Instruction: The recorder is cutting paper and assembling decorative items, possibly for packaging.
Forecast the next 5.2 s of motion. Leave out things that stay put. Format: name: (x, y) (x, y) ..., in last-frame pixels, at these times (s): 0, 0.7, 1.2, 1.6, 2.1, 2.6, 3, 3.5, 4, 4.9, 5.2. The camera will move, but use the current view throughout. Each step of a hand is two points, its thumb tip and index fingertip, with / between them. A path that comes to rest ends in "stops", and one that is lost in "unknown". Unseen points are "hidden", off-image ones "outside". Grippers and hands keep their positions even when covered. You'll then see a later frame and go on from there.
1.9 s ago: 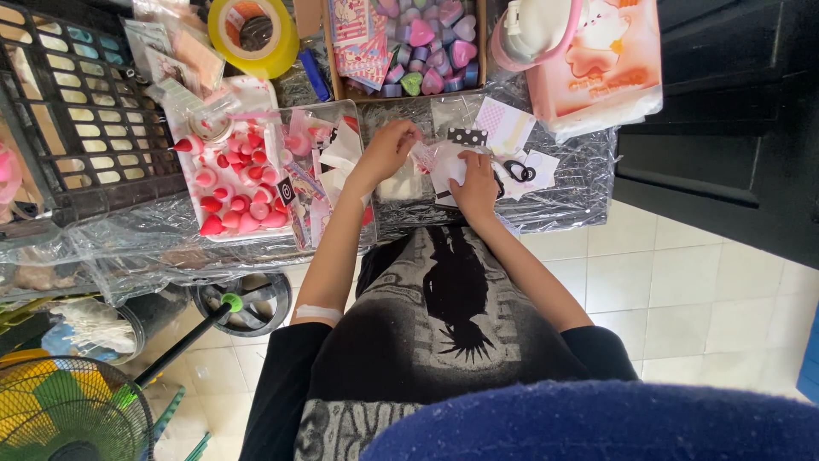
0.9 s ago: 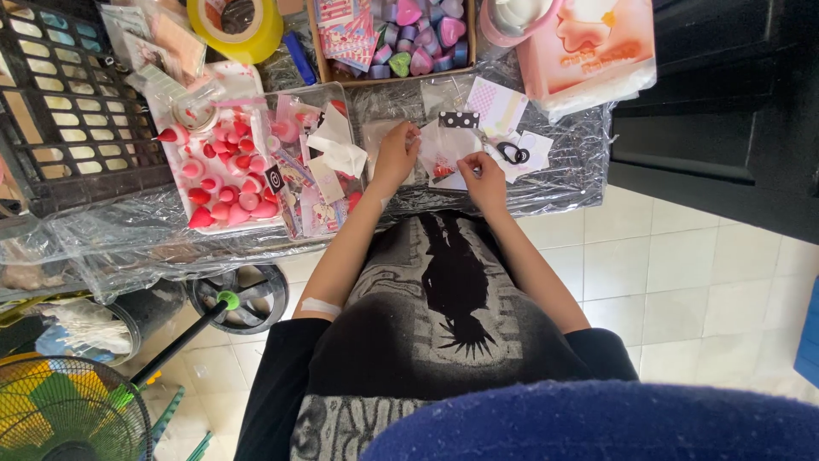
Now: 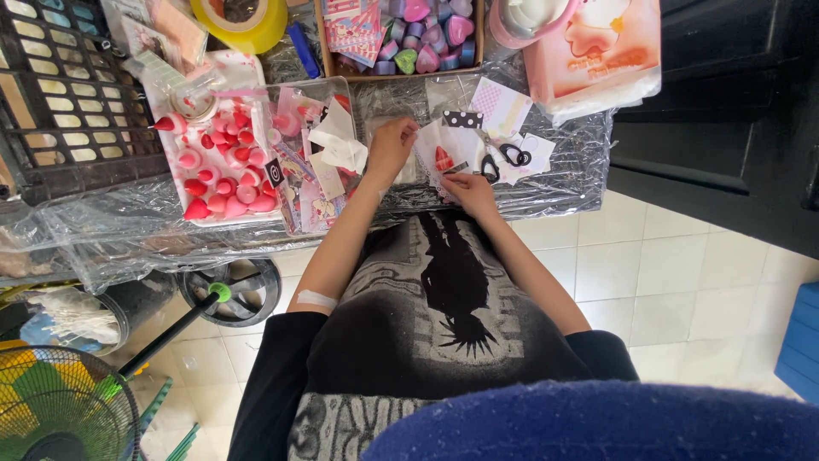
black polka-dot paper strip: (462, 119) (462, 121) (460, 101) (429, 137) (432, 136) (434, 136) (436, 135) (436, 135) (436, 131) (429, 116) (407, 104)
right hand: (444, 182)/(444, 180) (478, 137)/(486, 127) (466, 111)/(471, 103) (436, 128)/(444, 126) (436, 128)/(443, 126) (452, 154)/(465, 149) (461, 177)/(472, 173) (454, 193)/(465, 177) (466, 188)/(472, 188) (459, 144)/(461, 138) (467, 140)/(468, 139)

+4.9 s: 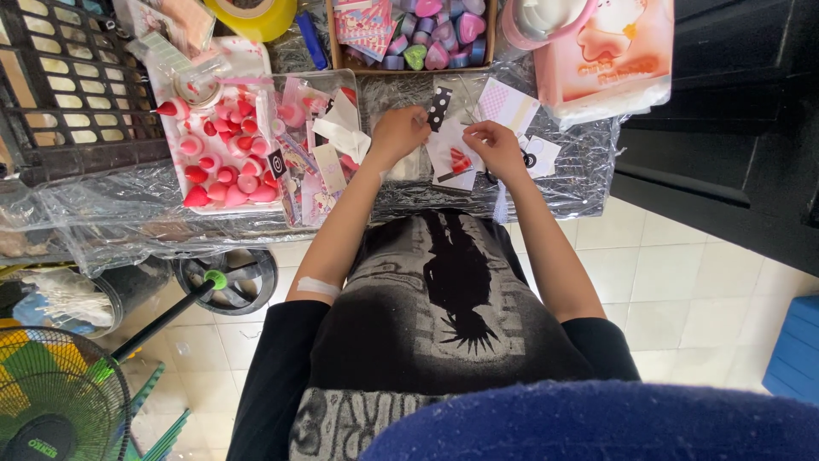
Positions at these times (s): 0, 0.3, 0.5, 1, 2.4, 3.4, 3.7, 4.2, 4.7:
black polka-dot paper strip: (439, 108) (418, 95) (435, 124) (441, 103) (445, 137) (435, 142) (431, 138) (441, 116) (440, 110)
left hand: (428, 128)/(425, 125) (418, 118)/(414, 119) (422, 132)/(419, 130) (431, 119)/(428, 120) (434, 152)/(433, 148) (426, 157)/(424, 155) (422, 154)/(421, 155) (430, 131)/(428, 127) (419, 116)/(422, 111)
right hand: (467, 137)/(469, 132) (475, 134)/(476, 133) (477, 137)/(478, 135) (462, 158)/(466, 151) (464, 157)/(475, 149) (458, 167)/(469, 155) (456, 170)/(464, 162) stops

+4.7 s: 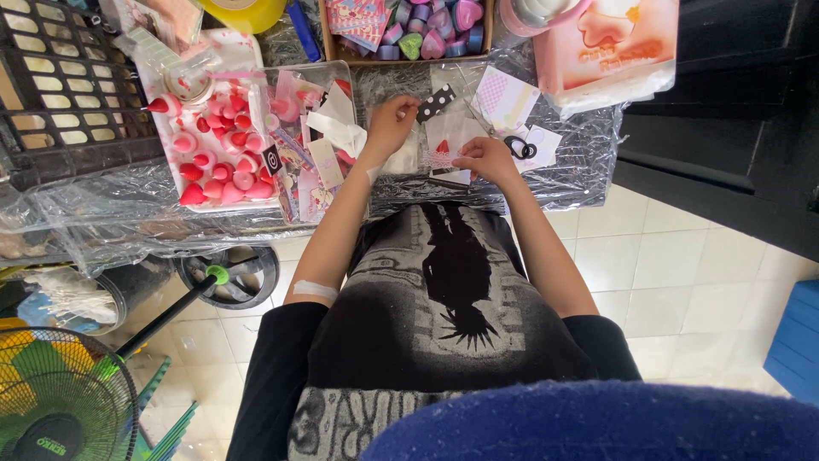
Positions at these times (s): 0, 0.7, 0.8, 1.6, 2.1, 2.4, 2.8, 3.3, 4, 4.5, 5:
black polka-dot paper strip: (436, 102) (450, 117) (451, 117) (448, 115) (409, 98) (415, 97) (416, 110) stops
left hand: (415, 110)/(417, 104) (433, 107)/(436, 106) (433, 108)/(436, 107) (429, 112)/(431, 109) (389, 110)/(390, 95) (415, 129)/(406, 110) (428, 160)/(424, 160) (424, 152)/(421, 148) (430, 157)/(422, 153) stops

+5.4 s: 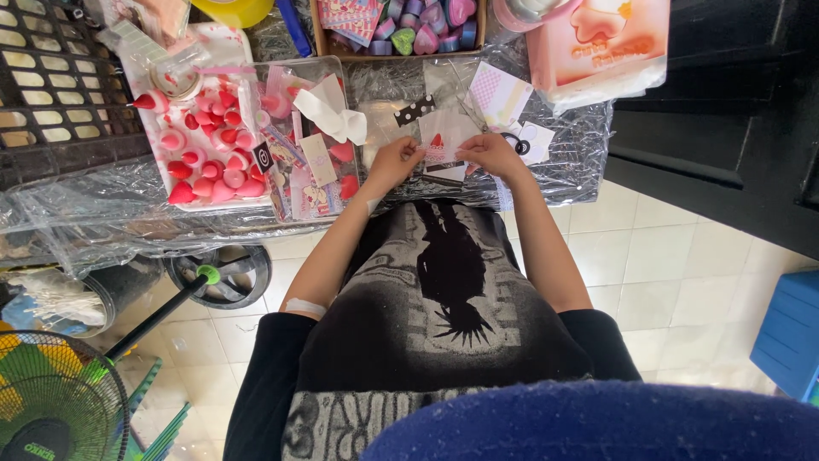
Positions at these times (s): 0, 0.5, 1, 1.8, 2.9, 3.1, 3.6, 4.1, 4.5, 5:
left hand: (424, 152)/(417, 151) (423, 151)/(416, 150) (423, 151)/(416, 151) (422, 150)/(416, 151) (423, 149)/(419, 148) (423, 151)/(420, 152) (423, 149)/(418, 150) (421, 151)/(418, 152) (418, 150)/(415, 148) (454, 158)/(458, 133)

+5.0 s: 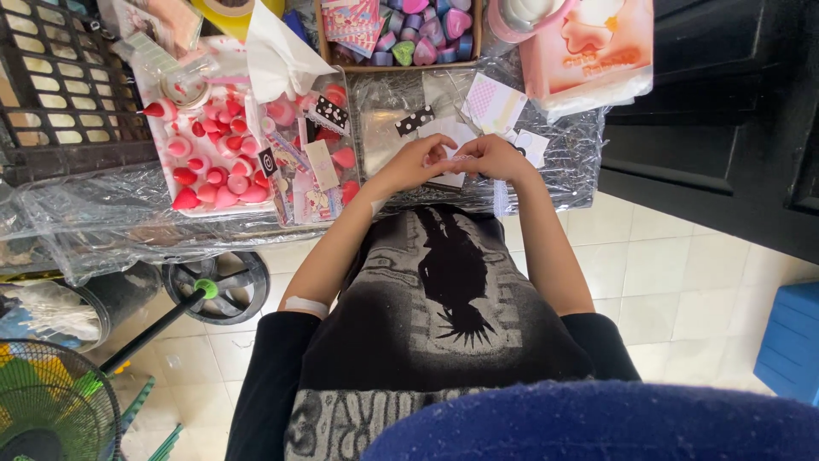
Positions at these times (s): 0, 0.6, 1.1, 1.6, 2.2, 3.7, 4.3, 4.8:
black-handled scissors: (477, 131) (477, 131) (477, 131) (484, 139) (489, 143) (477, 174) (467, 177) (465, 173)
small pink patterned paper strip: (452, 160) (447, 163) (445, 159) (431, 157) (437, 150) (430, 141) (427, 145) (432, 150)
left hand: (451, 165)/(455, 142) (442, 166)/(440, 165) (442, 161)/(439, 161) (432, 159)/(434, 157) (430, 152)/(436, 149) (429, 147)/(433, 140) (430, 155)/(423, 155) (433, 161)/(430, 160)
right hand: (453, 167)/(454, 167) (455, 163)/(453, 165) (455, 159)/(450, 161) (476, 167)/(490, 147) (498, 175)/(502, 148) (494, 199)/(463, 191) (476, 207)/(455, 191) (474, 202)/(453, 188)

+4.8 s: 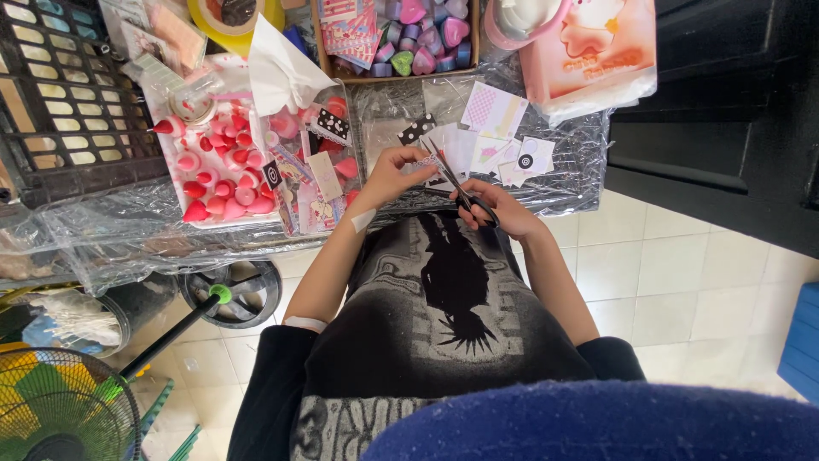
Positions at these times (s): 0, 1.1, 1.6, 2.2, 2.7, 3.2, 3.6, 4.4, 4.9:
small pink patterned paper strip: (431, 160) (439, 151) (431, 143) (428, 157) (436, 159) (435, 159) (435, 160) (456, 156) (446, 154)
left hand: (433, 171)/(429, 170) (431, 157)/(436, 154) (422, 155)/(430, 147) (429, 166)/(425, 162) (436, 168)/(432, 164) (441, 174)/(429, 169) (442, 174)/(431, 171) (448, 159)/(458, 155) (444, 161)/(445, 157)
right hand: (472, 211)/(453, 198) (480, 207)/(460, 191) (489, 214)/(462, 191) (473, 228)/(455, 198) (481, 222)/(459, 197) (484, 226)/(460, 203) (480, 228)/(462, 203) (486, 217)/(464, 194) (490, 211)/(464, 189)

